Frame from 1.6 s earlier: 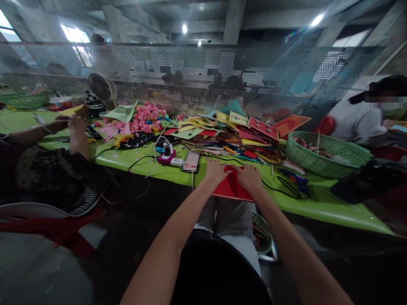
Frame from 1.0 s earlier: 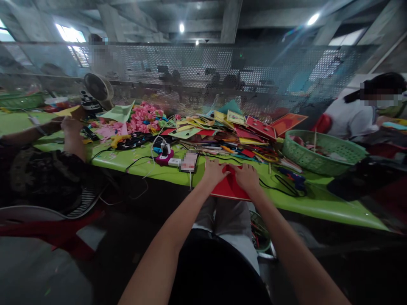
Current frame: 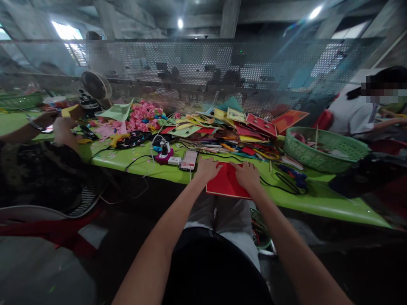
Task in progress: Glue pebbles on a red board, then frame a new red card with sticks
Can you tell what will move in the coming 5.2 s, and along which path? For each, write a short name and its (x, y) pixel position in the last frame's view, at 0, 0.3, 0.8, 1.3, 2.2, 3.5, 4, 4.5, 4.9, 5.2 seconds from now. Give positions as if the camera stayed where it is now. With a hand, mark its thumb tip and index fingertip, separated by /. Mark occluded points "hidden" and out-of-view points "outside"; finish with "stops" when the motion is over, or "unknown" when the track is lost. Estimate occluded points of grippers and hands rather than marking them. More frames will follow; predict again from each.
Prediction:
right hand: (237, 170)/(232, 161) (237, 170)/(232, 162) (237, 169)/(233, 162) (237, 169)/(236, 163) (239, 169)/(238, 163) (239, 170)/(236, 163) (241, 174)/(240, 164) (215, 197)/(210, 187) (215, 193)/(210, 188) (217, 192)/(211, 189)

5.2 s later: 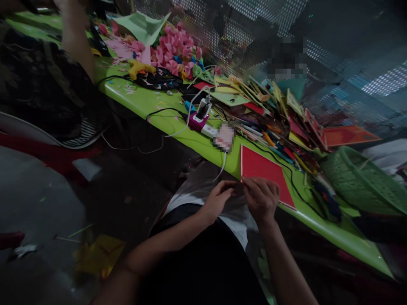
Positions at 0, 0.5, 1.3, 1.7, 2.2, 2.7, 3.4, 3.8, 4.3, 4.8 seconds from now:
red card with stick edging: (265, 175) (271, 187) (276, 203) (272, 206) (269, 171) (265, 170) (264, 167) (264, 171) (296, 148) (268, 162)
thin wooden stick: (242, 163) (247, 181) (250, 201) (243, 207) (261, 188) (258, 187) (268, 191) (264, 190) (290, 149) (272, 177)
black power cord: (277, 158) (277, 158) (277, 158) (286, 157) (288, 156) (292, 160) stops
left hand: (236, 189)/(237, 185) (244, 181)/(245, 186) (263, 196)/(254, 192) (254, 200)/(247, 194) (270, 186)/(263, 185) (268, 188)/(268, 193) (268, 202)/(279, 191) (261, 186)/(280, 187) (273, 149)/(283, 147) (258, 171)/(275, 172)
right hand: (247, 185)/(240, 178) (261, 211)/(257, 208) (313, 199)/(299, 188) (289, 167)/(279, 162) (291, 163)/(289, 161) (289, 186)/(280, 179) (286, 186)/(278, 182) (293, 183)/(284, 177) (260, 164)/(257, 155) (282, 215)/(279, 215)

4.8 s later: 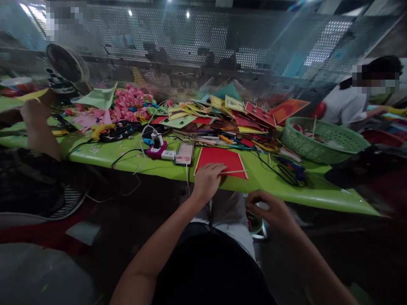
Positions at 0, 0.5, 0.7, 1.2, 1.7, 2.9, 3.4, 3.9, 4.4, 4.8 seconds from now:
thin wooden stick: (229, 173) (224, 183) (224, 184) (223, 184) (224, 184) (224, 186) (225, 188) (226, 198) (262, 168) (257, 171)
left hand: (217, 173)/(229, 168) (216, 179)/(222, 173) (214, 171)/(220, 167) (226, 171)/(230, 163) (226, 171)/(231, 162) (226, 172)/(230, 162) (226, 172)/(230, 162) (226, 172)/(229, 162) (213, 164)/(216, 155) (202, 180)/(206, 172)
right hand: (247, 203)/(247, 204) (247, 186)/(244, 180) (247, 186)/(243, 181) (245, 186)/(244, 184) (243, 186)/(245, 187) (245, 190)/(247, 191) (246, 193)/(249, 195) (254, 205)/(256, 206) (280, 175)/(284, 180) (262, 178)/(262, 174)

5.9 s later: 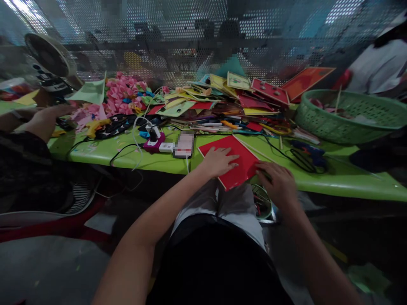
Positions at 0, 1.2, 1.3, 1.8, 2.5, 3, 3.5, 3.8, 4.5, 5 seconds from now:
left hand: (238, 164)/(239, 156) (227, 163)/(227, 153) (226, 165)/(229, 154) (223, 168)/(232, 157) stops
right hand: (257, 172)/(254, 166) (255, 154)/(262, 159) (254, 155)/(262, 157) (258, 153)/(261, 156) stops

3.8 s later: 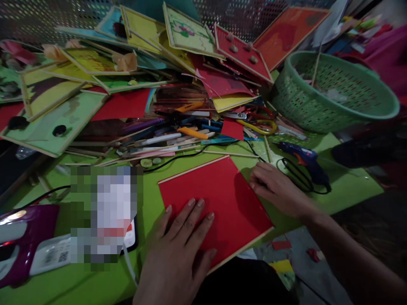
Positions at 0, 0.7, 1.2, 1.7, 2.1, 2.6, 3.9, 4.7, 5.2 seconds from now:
red card with stick edging: (212, 211) (213, 210) (213, 210) (214, 214) (213, 213) (214, 215) (216, 207) (205, 196) (210, 202)
left hand: (203, 243)/(215, 214) (205, 243)/(217, 215) (204, 245)/(216, 214) (201, 245)/(214, 216) (202, 244)/(215, 218) (202, 245)/(215, 219) (251, 243)/(244, 205) (250, 232)/(232, 193) (260, 245)/(239, 194)
right hand: (250, 181)/(257, 188) (252, 184)/(257, 190) (248, 183)/(255, 188) (250, 181)/(256, 186) (249, 181)/(256, 187) (249, 185)/(259, 188) (260, 196)/(253, 199) (241, 176)/(249, 182) (245, 175)/(245, 177)

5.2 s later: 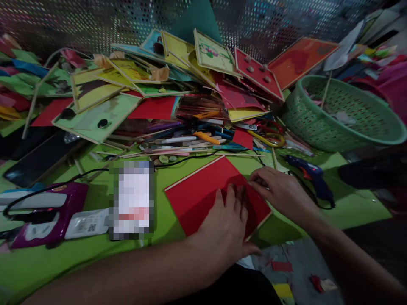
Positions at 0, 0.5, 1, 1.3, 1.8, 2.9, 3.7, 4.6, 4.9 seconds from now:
left hand: (261, 249)/(244, 198) (266, 260)/(244, 198) (264, 257)/(245, 197) (265, 258)/(246, 196) (264, 259)/(245, 197) (263, 254)/(244, 197) (263, 249)/(244, 196) stops
right hand: (252, 181)/(251, 183) (251, 182)/(251, 185) (248, 180)/(251, 184) (250, 178)/(251, 182) (252, 178)/(254, 182) (252, 180)/(256, 183) (252, 181)/(258, 183) (257, 179)/(261, 182) (260, 180)/(263, 183)

